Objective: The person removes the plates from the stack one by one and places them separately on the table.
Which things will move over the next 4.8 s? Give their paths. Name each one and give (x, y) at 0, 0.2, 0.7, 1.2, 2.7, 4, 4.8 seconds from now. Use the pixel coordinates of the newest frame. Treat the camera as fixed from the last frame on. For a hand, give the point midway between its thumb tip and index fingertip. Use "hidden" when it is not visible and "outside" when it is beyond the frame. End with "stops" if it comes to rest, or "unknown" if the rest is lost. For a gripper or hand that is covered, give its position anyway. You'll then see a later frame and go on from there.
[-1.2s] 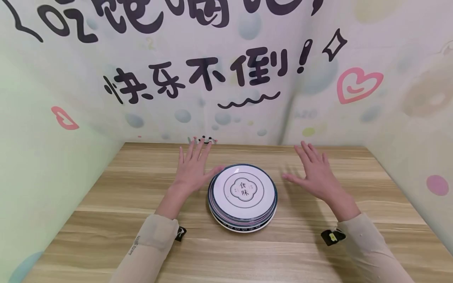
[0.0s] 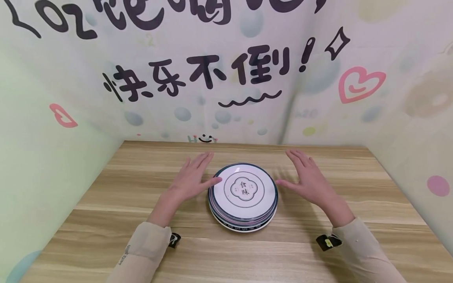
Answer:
small white plate with black flower outline: (244, 187) (244, 187) (244, 187) (244, 187) (245, 187) (246, 189) (254, 192)
left hand: (216, 165) (217, 168) (218, 177) (218, 186) unknown
right hand: (281, 167) (280, 168) (278, 170) (274, 174) (266, 182) (269, 178) (277, 180)

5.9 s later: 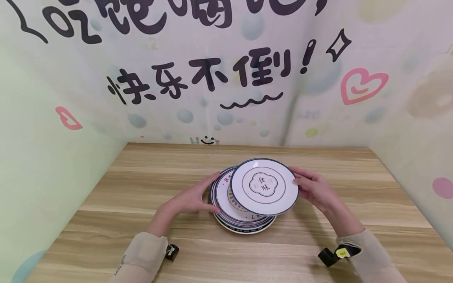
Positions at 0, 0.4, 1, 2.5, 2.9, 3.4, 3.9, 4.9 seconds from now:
small white plate with black flower outline: (264, 186) (271, 175) (279, 166) (286, 160) stops
right hand: (288, 174) (298, 167) (306, 161) (311, 162) stops

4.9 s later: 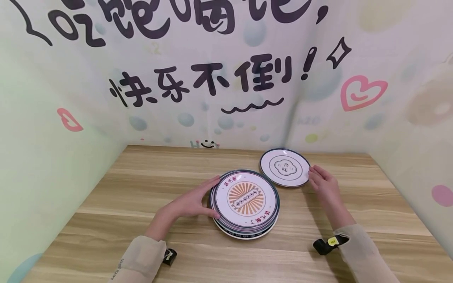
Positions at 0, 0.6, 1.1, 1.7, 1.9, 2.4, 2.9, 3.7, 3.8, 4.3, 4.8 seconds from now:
white plate with orange sunburst: (246, 198) (246, 198) (246, 198) (246, 198) (246, 197) (249, 198) (256, 197) (262, 199) (264, 199) (273, 195) (287, 187)
right hand: (311, 168) (299, 170) (283, 176) (271, 182) (270, 184) (272, 184) (278, 182) (286, 183) (287, 183) (295, 180) (311, 176)

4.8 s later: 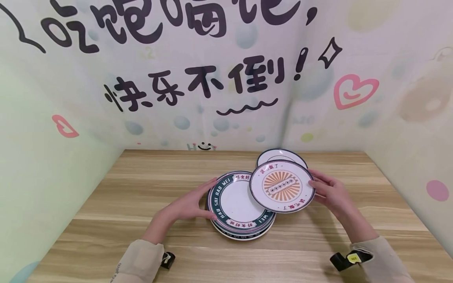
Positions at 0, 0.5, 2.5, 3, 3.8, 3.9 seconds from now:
white plate with orange sunburst: (282, 186) (293, 180) hidden (335, 164) stops
right hand: (306, 175) (318, 172) unknown

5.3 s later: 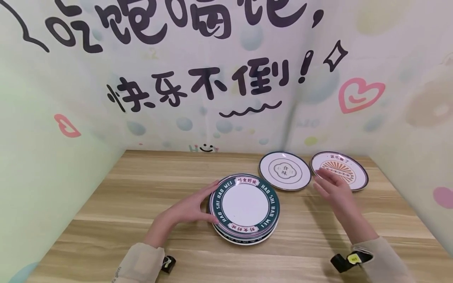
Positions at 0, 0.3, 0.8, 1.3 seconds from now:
right hand: (316, 173) (296, 178) (269, 191) (271, 191)

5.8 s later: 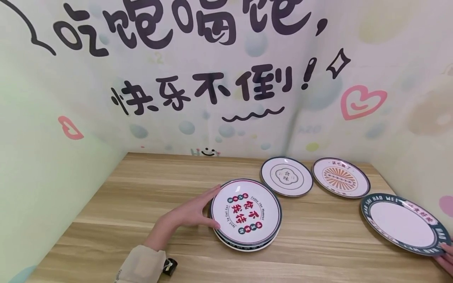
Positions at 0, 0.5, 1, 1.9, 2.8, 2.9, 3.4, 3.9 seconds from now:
white plate with large red characters: (246, 212) (246, 212) (246, 212) (246, 212) (245, 212) (245, 211) (250, 211) (261, 205)

